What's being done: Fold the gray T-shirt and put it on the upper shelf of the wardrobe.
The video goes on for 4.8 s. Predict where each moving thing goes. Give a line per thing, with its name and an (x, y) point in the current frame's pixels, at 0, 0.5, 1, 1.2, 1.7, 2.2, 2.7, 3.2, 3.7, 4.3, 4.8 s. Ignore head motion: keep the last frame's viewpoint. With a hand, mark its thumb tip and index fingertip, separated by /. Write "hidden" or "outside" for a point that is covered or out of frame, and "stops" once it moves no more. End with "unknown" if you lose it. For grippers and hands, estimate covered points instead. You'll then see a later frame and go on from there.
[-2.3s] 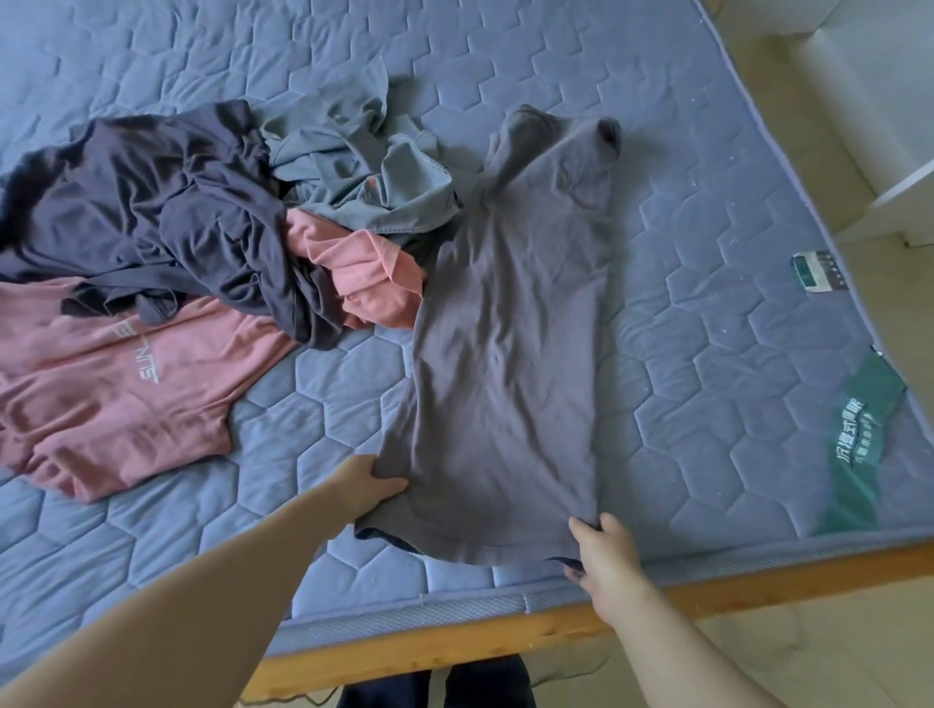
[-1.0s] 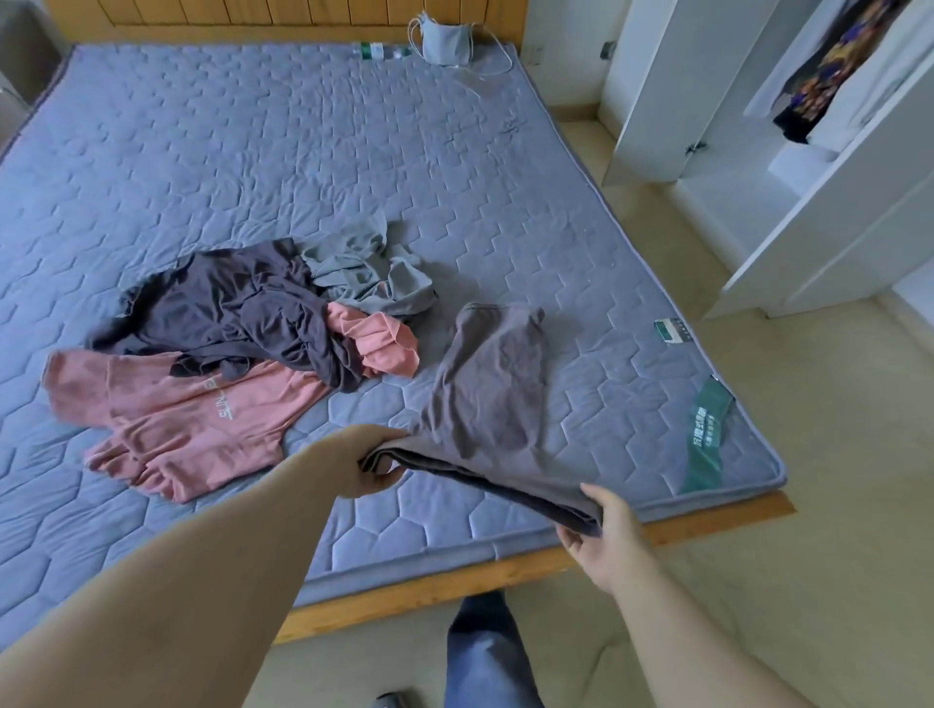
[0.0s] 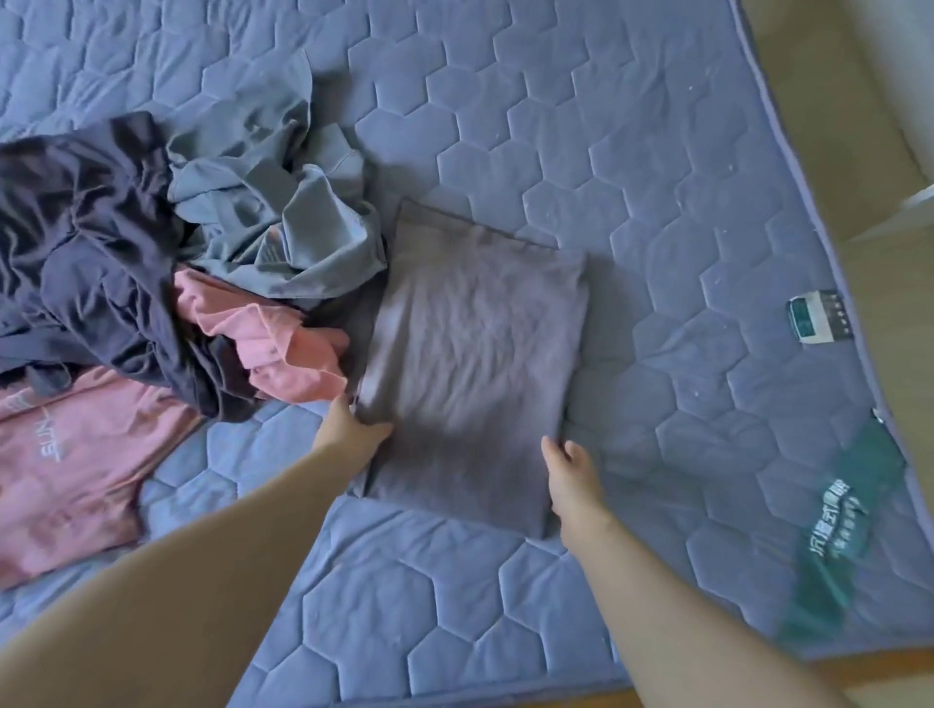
gray T-shirt: (470, 372) (471, 374) (476, 443) (482, 444) (507, 357) (493, 445) (495, 451) (491, 484) (495, 493) (484, 471) (485, 463)
left hand: (389, 422)/(349, 396) (363, 477)/(353, 472) (390, 535)/(370, 512) (423, 431)/(399, 428) (471, 315)/(454, 308) (437, 447)/(410, 455) (435, 438)/(429, 426) (432, 491)/(431, 477) (412, 521)/(419, 495) (410, 463)/(366, 450) (472, 475)/(466, 433)
right hand: (542, 436)/(541, 446) (534, 467)/(530, 479) (558, 548)/(566, 554) (553, 454)/(565, 458) (620, 304)/(616, 318) (577, 469)/(574, 466) (578, 442)/(581, 444) (558, 493)/(561, 479) (572, 525)/(571, 499) (558, 473)/(614, 444) (507, 474)/(526, 432)

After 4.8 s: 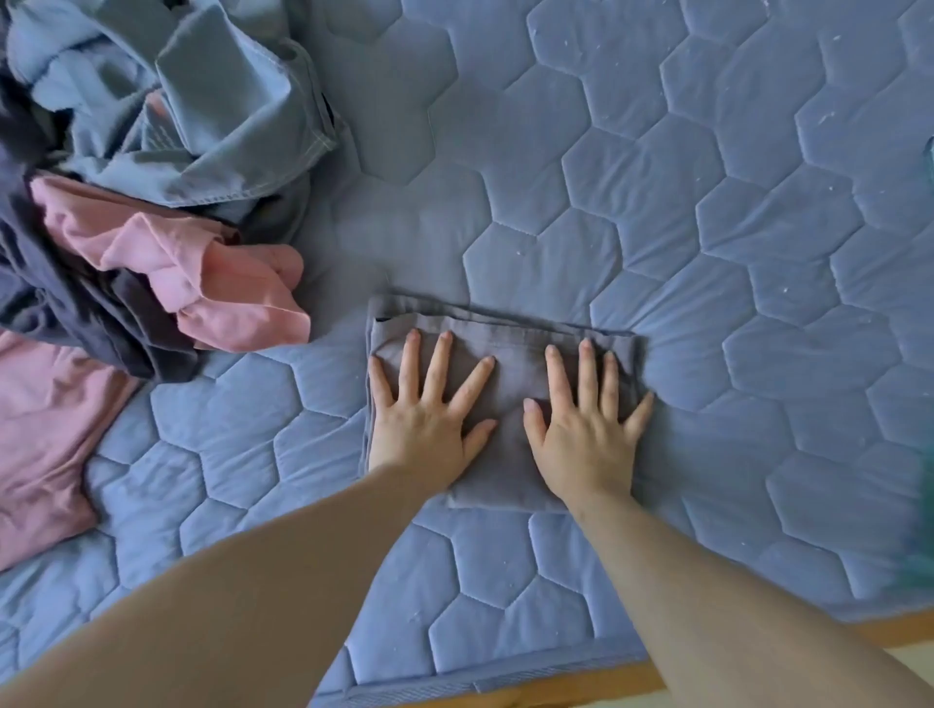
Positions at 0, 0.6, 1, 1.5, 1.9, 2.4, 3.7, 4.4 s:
gray T-shirt: (504, 401) (499, 435) (444, 679) outside outside outside hidden hidden
left hand: (487, 419)/(476, 366) (428, 416)/(406, 418) (375, 641)/(356, 620) outside unknown
right hand: (531, 412)/(552, 358) (569, 465)/(594, 462) outside outside outside unknown

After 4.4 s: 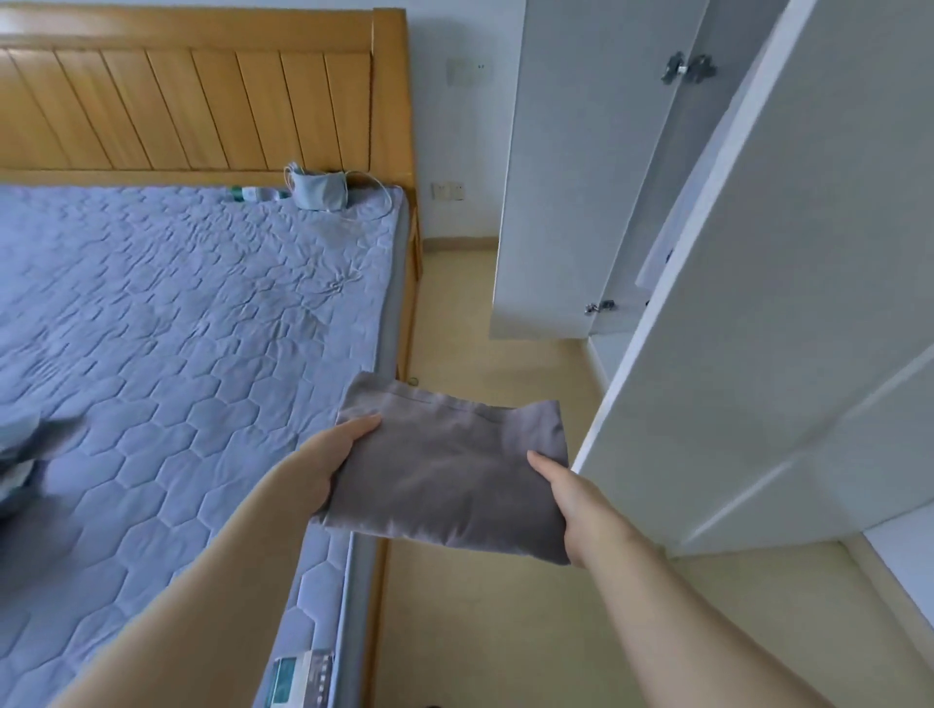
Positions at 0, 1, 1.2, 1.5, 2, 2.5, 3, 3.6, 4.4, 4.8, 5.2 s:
gray T-shirt: (450, 470) (476, 134) (529, 52) outside outside outside outside outside outside outside outside
left hand: (387, 413)/(375, 440) (443, 91)/(438, 118) (498, 12)/(499, 41) outside outside outside outside outside outside outside outside
right hand: (514, 449)/(517, 474) (527, 110)/(519, 128) (586, 30)/(573, 43) outside outside outside outside outside outside outside outside

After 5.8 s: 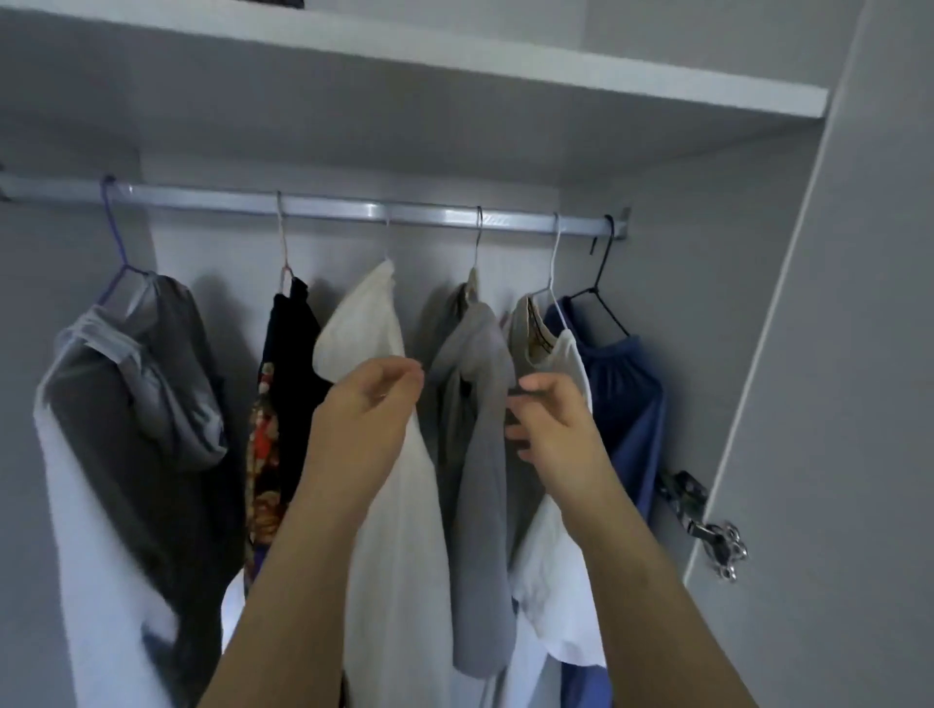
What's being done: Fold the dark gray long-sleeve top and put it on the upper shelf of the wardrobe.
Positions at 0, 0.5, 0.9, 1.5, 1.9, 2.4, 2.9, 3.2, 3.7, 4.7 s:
left hand: (421, 372)/(433, 366) (494, 527)/(499, 526) (593, 577)/(608, 588) unknown
right hand: (514, 400)/(512, 386) (579, 577)/(575, 563) (679, 683)/(673, 664) unknown

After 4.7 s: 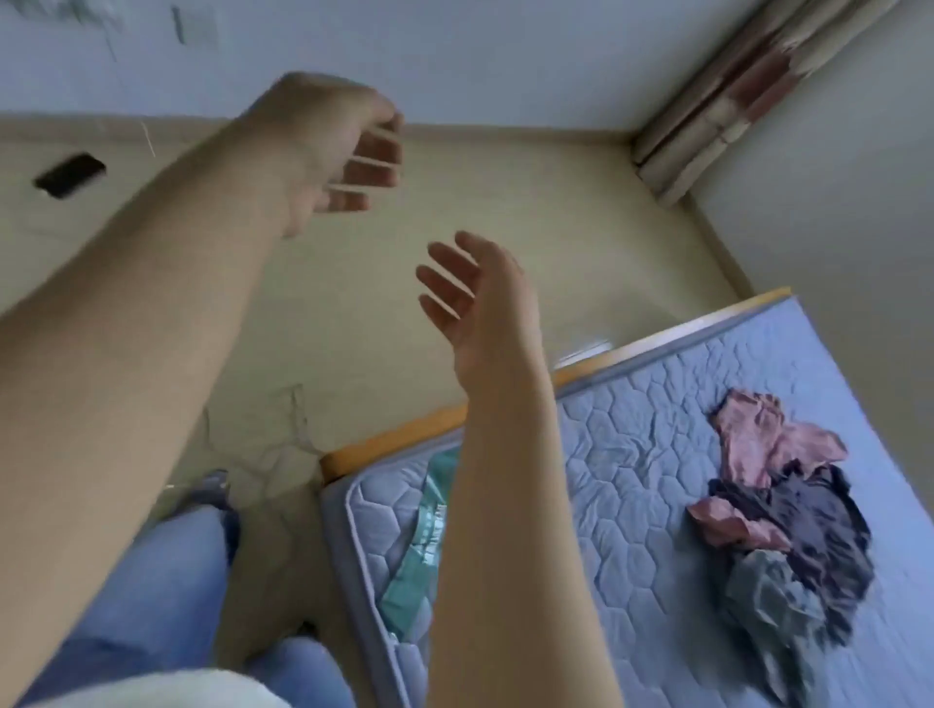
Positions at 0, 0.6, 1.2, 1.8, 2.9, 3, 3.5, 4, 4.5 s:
left hand: (391, 109)/(407, 125) (279, 148)/(283, 149) (357, 152)/(363, 152) (467, 122)/(472, 122) (878, 239)/(885, 238) (896, 261)/(903, 263) outside (858, 471)/(859, 471) (775, 486)/(778, 495)
right hand: (454, 243)/(446, 235) (328, 178)/(321, 170) (383, 179)/(378, 173) (487, 150)/(485, 146) (887, 264)/(892, 253) (902, 284)/(906, 276) (909, 399)/(917, 393) (825, 478)/(837, 472) (775, 500)/(782, 500)

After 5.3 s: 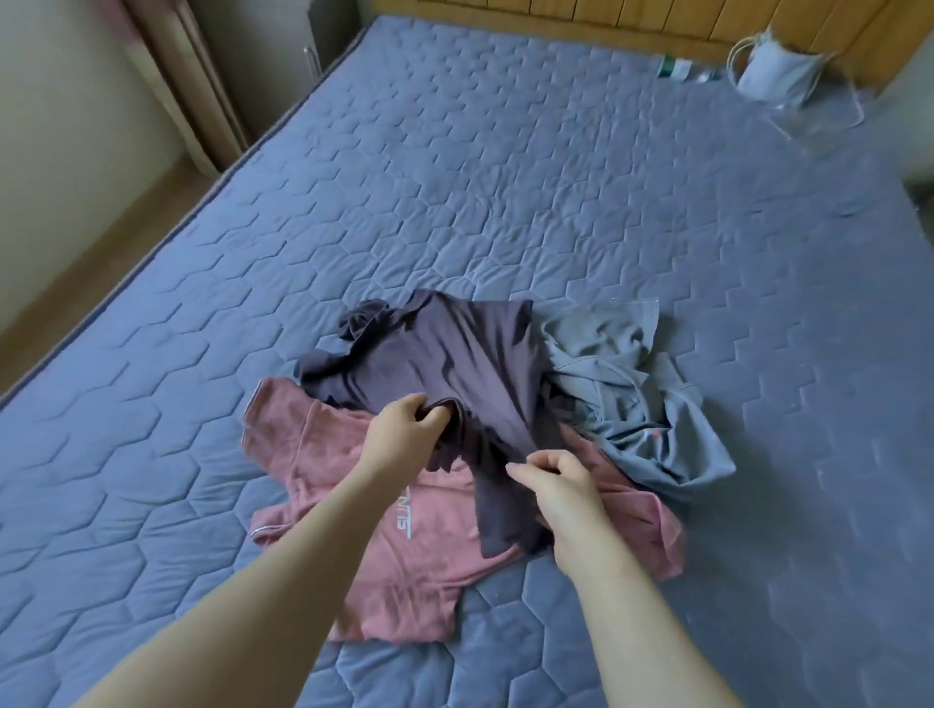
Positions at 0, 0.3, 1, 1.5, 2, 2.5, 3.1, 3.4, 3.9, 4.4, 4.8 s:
dark gray long-sleeve top: (460, 387) (466, 429) (586, 550) (568, 624) (561, 556) (540, 517) (612, 513) (590, 530) (551, 559) (622, 573) (540, 618)
left hand: (439, 405)/(425, 427) (428, 366)/(421, 407) unknown
right hand: (505, 464)/(523, 460) (548, 492)/(566, 480) unknown

